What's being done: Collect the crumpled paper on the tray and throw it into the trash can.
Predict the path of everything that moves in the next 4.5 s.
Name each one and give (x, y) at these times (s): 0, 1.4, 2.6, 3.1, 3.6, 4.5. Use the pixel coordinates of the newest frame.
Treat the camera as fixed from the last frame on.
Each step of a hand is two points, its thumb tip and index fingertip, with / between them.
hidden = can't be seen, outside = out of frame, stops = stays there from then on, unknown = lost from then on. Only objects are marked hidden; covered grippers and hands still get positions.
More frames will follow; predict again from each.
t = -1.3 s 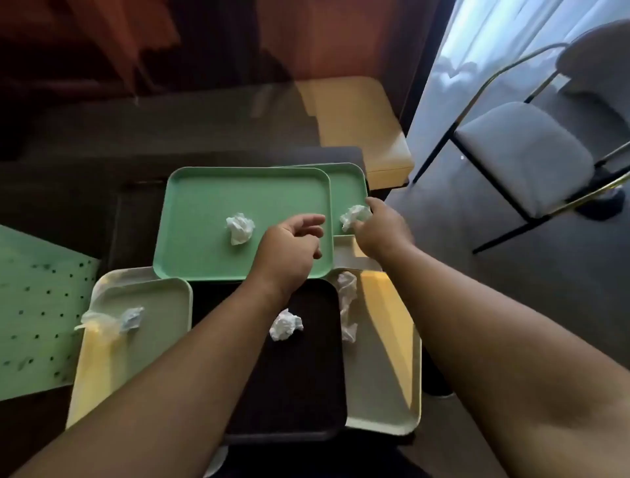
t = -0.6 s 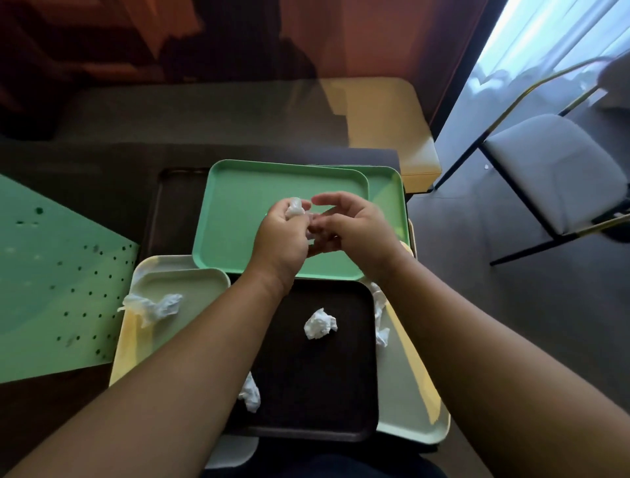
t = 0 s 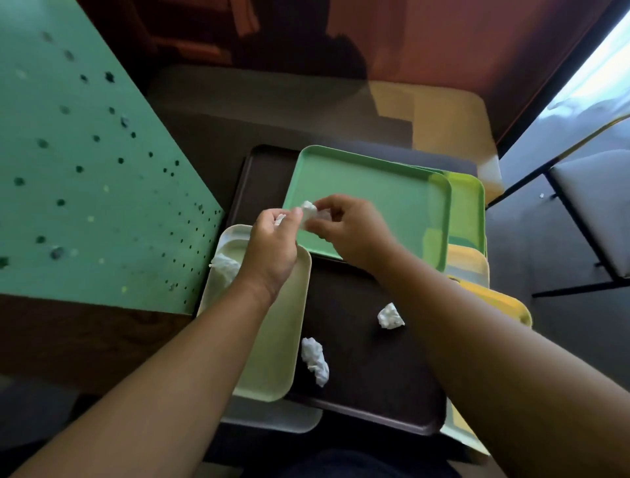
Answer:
crumpled white paper: (225, 266) (338, 286) hidden hidden hidden hidden
crumpled white paper: (315, 361) (315, 361) (416, 311) hidden hidden hidden
crumpled white paper: (475, 314) (475, 314) (475, 314) (459, 309) (506, 293) hidden
left hand: (296, 206)/(297, 214) (340, 300)/(355, 289) (427, 297)/(424, 296) (428, 282)/(437, 284) (470, 271)/(468, 279) outside
right hand: (305, 222)/(310, 214) (385, 304)/(379, 277) (434, 308)/(417, 292) (454, 321)/(461, 285) (506, 298)/(503, 286) outside

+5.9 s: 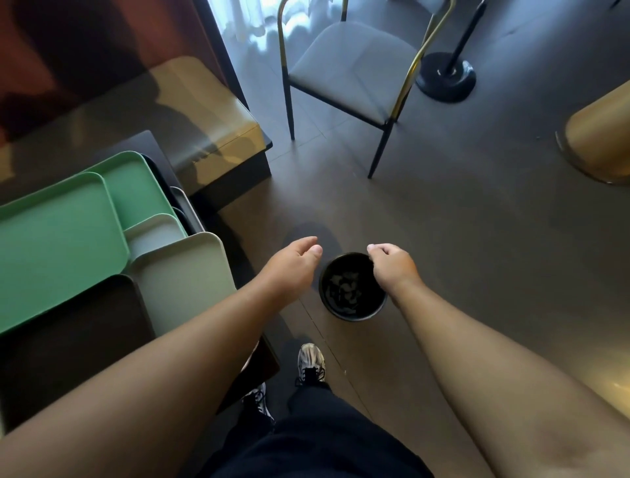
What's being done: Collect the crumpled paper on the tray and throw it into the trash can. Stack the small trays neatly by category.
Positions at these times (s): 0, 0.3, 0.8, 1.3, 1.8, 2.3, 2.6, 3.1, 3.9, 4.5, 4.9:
small beige tray: (187, 286) (187, 286) (187, 286) (166, 266) (6, 274) outside outside outside outside (46, 391) (61, 380)
small dark brown tray: (74, 350) (74, 350) (74, 350) (74, 350) (74, 350) (74, 350) (74, 350) (74, 350) (74, 350) (74, 350) (63, 392)
left hand: (320, 246)/(316, 236) (273, 252)/(280, 239) (196, 299)/(207, 280) (122, 295)/(106, 270) outside outside outside outside outside outside outside
right hand: (371, 246)/(366, 255) (299, 236)/(296, 242) (225, 278)/(232, 279) (201, 222)/(201, 227) (37, 219)/(52, 221) outside outside outside (68, 377)/(69, 373) (126, 320)/(105, 316) (138, 326)/(161, 315)

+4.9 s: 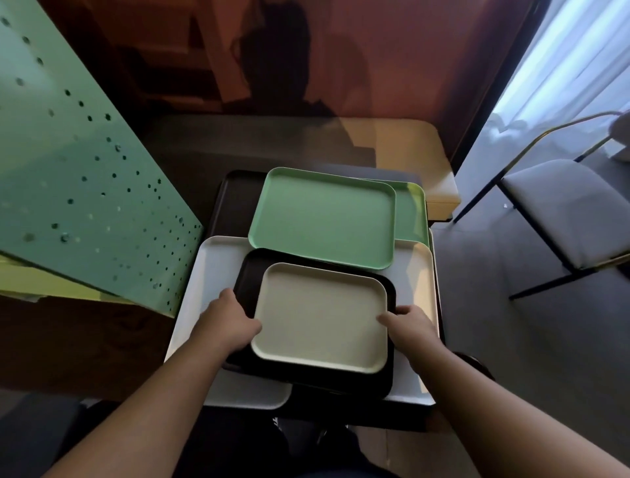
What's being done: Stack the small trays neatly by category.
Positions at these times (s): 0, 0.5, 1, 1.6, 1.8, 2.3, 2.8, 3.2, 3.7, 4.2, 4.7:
small beige tray: (321, 317) (335, 270) (336, 214) (331, 211) (337, 208) (362, 236) (384, 318) (386, 318) (389, 319) (391, 254) (381, 236)
small dark brown tray: (313, 325) (326, 276) (328, 216) (325, 212) (330, 211) (352, 237) (382, 314) (385, 313) (390, 311) (392, 243) (380, 231)
left hand: (255, 324)/(233, 301) (265, 278)/(242, 263) (279, 219)/(257, 207) (275, 219)/(255, 205) (263, 195)/(251, 187) (330, 242)/(317, 233) (349, 301)/(326, 285) (351, 313)/(326, 312) (351, 308)/(324, 307) (352, 245)/(322, 242) (349, 232)/(322, 231)
right hand: (381, 316)/(387, 317) (399, 273)/(398, 266) (389, 228)/(391, 217) (383, 222)/(395, 205) (386, 228)/(387, 225) (370, 287)/(381, 275) (427, 312)/(428, 316) (424, 310)/(432, 311) (427, 315)/(434, 310) (430, 248)/(433, 252) (417, 231)/(419, 236)

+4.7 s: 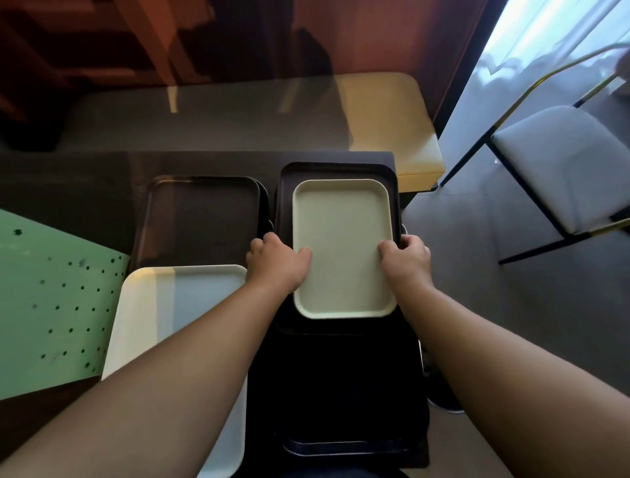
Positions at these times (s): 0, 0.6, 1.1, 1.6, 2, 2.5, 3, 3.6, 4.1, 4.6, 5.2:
small beige tray: (344, 247) (343, 248) (267, 320) (183, 377) (183, 381) (179, 381) (203, 336) (198, 263) (195, 258) (202, 256) (367, 300)
small dark brown tray: (339, 246) (339, 251) (261, 327) (174, 383) (178, 387) (176, 383) (196, 341) (191, 263) (191, 256) (195, 254) (366, 269)
small white tray: (172, 335) (172, 335) (172, 335) hidden hidden hidden hidden hidden hidden hidden (366, 121)
left hand: (303, 248)/(273, 246) (295, 245)/(282, 255) (236, 339)/(219, 326) (131, 379)/(97, 364) (128, 384)/(105, 369) (118, 385)/(93, 366) (135, 343)/(110, 331) (144, 260)/(121, 257) (148, 254)/(117, 249) (149, 257)/(105, 243) (313, 312)/(303, 265)
right hand: (385, 239)/(390, 240) (381, 246)/(385, 235) (315, 314)/(310, 308) (227, 365)/(220, 359) (224, 371)/(220, 366) (225, 374)/(220, 360) (243, 324)/(260, 295) (233, 265)/(237, 250) (223, 250)/(229, 237) (241, 251)/(245, 238) (428, 306)/(422, 246)

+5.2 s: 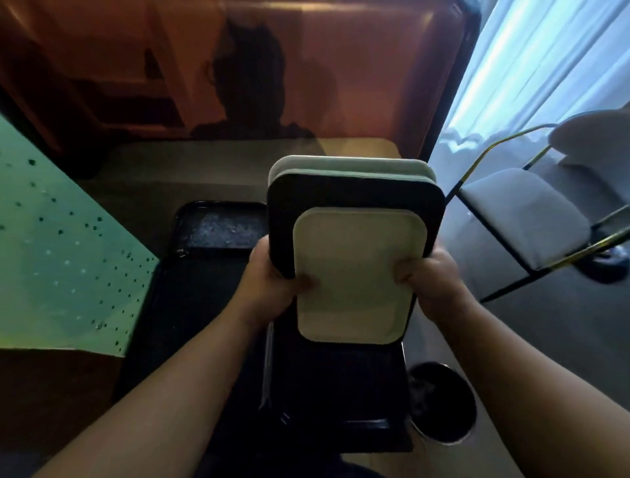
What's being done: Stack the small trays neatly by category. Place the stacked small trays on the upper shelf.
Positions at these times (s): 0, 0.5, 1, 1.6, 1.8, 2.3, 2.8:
small beige tray: (355, 275) (360, 290) (360, 304) (358, 296) (356, 297) (361, 235) (346, 1)
small beige tray: hidden (360, 264) (361, 285) (359, 272) (356, 275) hidden hidden
small dark brown tray: (354, 251) (355, 254) (353, 273) (352, 259) (350, 261) (359, 192) (333, 18)
small green tray: hidden (357, 238) (356, 254) (355, 239) (353, 239) (365, 108) (334, 141)
small green tray: (354, 173) (357, 225) (356, 239) (355, 225) (353, 226) (365, 100) (334, 155)
small white tray: hidden (357, 232) (356, 247) (355, 232) (353, 233) (365, 103) (334, 149)
small white tray: (354, 163) (357, 215) (357, 231) (356, 219) (353, 221) (366, 96) (334, 161)
small dark brown tray: hidden (359, 207) (358, 223) (356, 212) (353, 213) (348, 198) (337, 169)
left hand: (316, 281)/(309, 247) (314, 295)/(310, 255) (317, 301)/(295, 261) (318, 291)/(293, 251) (319, 295)/(293, 255) (316, 232)/(305, 201) (296, 1)/(262, 56)
right hand: (399, 277)/(395, 240) (398, 292)/(402, 261) (395, 288)/(400, 259) (400, 291)/(400, 251) (383, 302)/(394, 267) (390, 244)/(401, 222) (404, 6)/(395, 47)

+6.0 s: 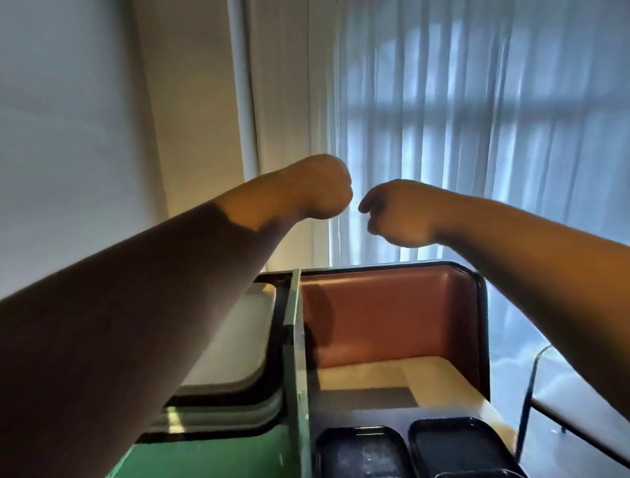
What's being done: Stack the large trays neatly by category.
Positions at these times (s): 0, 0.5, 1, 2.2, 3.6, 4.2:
large black tray: (477, 474) (477, 474) outside outside outside outside
large black tray: (461, 446) (461, 446) (461, 446) (461, 446) outside outside
left hand: (341, 183)/(347, 185) (482, 333)/(471, 312) outside outside outside outside
right hand: (374, 220)/(366, 217) (525, 352)/(507, 340) outside outside outside outside

